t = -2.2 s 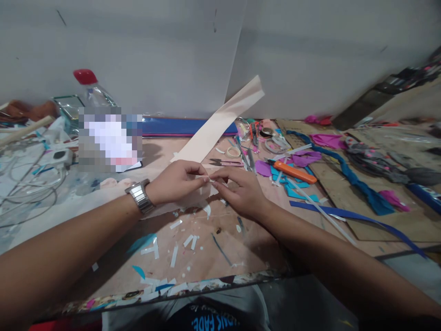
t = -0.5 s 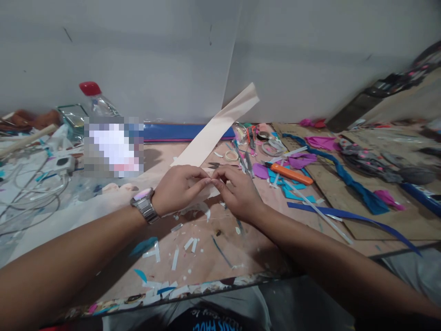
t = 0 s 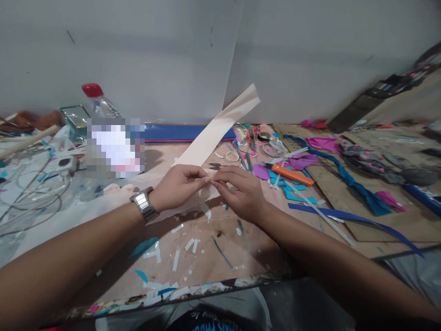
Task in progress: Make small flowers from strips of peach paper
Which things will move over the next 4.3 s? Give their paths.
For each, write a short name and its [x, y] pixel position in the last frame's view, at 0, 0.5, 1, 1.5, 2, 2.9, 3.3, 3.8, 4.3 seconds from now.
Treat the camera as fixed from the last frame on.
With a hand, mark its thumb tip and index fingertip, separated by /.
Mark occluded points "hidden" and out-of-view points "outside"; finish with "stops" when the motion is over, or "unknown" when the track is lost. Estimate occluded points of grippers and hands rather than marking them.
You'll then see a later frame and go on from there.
peach paper strip with twisted edge: [199, 198] [198, 199] [203, 196] [204, 195] [206, 194] [200, 201] [200, 200] [207, 194] [209, 196]

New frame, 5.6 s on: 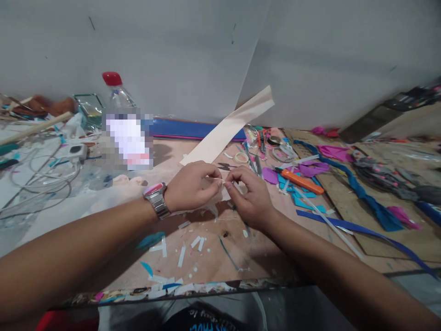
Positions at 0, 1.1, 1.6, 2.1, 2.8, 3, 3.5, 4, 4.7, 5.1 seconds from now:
left hand: [221, 181]/[220, 185] [223, 185]/[221, 189] [223, 185]/[218, 192] [209, 181]/[220, 186] [225, 183]/[218, 190] [222, 180]/[218, 187] [216, 176]/[214, 183] [216, 187]/[219, 192] [205, 178]/[209, 187] [215, 178]/[209, 188]

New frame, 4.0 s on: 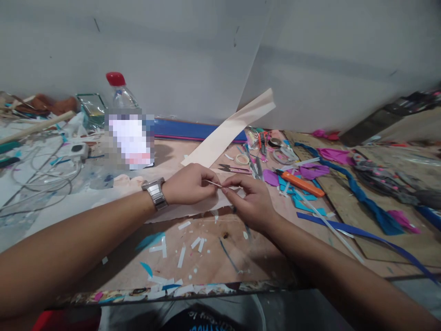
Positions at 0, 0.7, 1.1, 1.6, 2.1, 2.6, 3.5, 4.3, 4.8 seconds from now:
peach paper strip with twisted edge: [209, 202] [208, 200] [209, 200] [210, 201] [211, 200] [213, 199] [218, 195] [220, 193] [221, 197]
left hand: [217, 188]/[220, 193] [206, 179]/[210, 188] [217, 179]/[209, 189] [220, 185]/[218, 190] [222, 184]/[217, 191] [223, 184]/[220, 190] [225, 183]/[221, 186] [228, 184]/[219, 186] [227, 187]/[223, 190]

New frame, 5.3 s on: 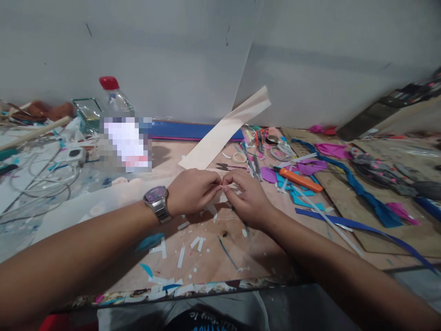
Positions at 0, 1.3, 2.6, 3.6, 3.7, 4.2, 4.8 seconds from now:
peach paper strip with twisted edge: [218, 198] [210, 197] [207, 206] [207, 203] [207, 203] stops
left hand: [221, 187]/[218, 190] [216, 185]/[215, 188] [218, 193]/[207, 199] [202, 187]/[208, 195] [202, 188]/[207, 195] [218, 189]/[214, 194] [222, 187]/[216, 193]

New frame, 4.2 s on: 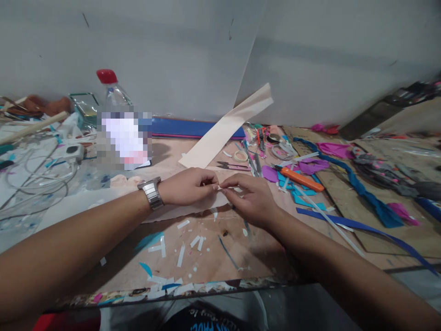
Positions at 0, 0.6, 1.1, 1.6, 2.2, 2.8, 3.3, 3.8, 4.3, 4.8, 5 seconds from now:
peach paper strip with twisted edge: [209, 202] [211, 200] [216, 194] [218, 195] [219, 197] [215, 199] [212, 202] [209, 205] stops
left hand: [219, 187]/[215, 193] [224, 185]/[217, 192] [223, 185]/[217, 189] [221, 186]/[214, 189] [221, 190]/[216, 193] [222, 189]/[214, 195] [219, 191]/[213, 197] [222, 194]/[208, 202] [215, 192]/[210, 199] [213, 192]/[209, 197] [215, 195]/[210, 200]

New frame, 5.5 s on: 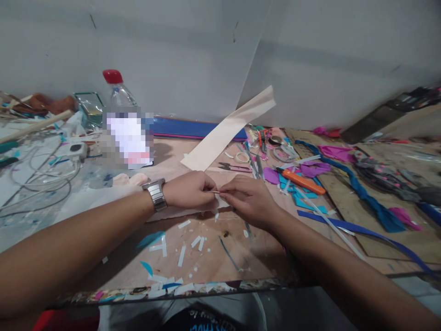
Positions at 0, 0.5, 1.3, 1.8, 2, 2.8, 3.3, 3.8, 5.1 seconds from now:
left hand: [213, 197]/[210, 204] [207, 195]/[213, 202] [204, 191]/[211, 199] [202, 191]/[205, 197] [206, 193]/[207, 198] [220, 187]/[212, 195] [222, 189]/[216, 194] [221, 189]/[214, 193] [220, 194]/[214, 200]

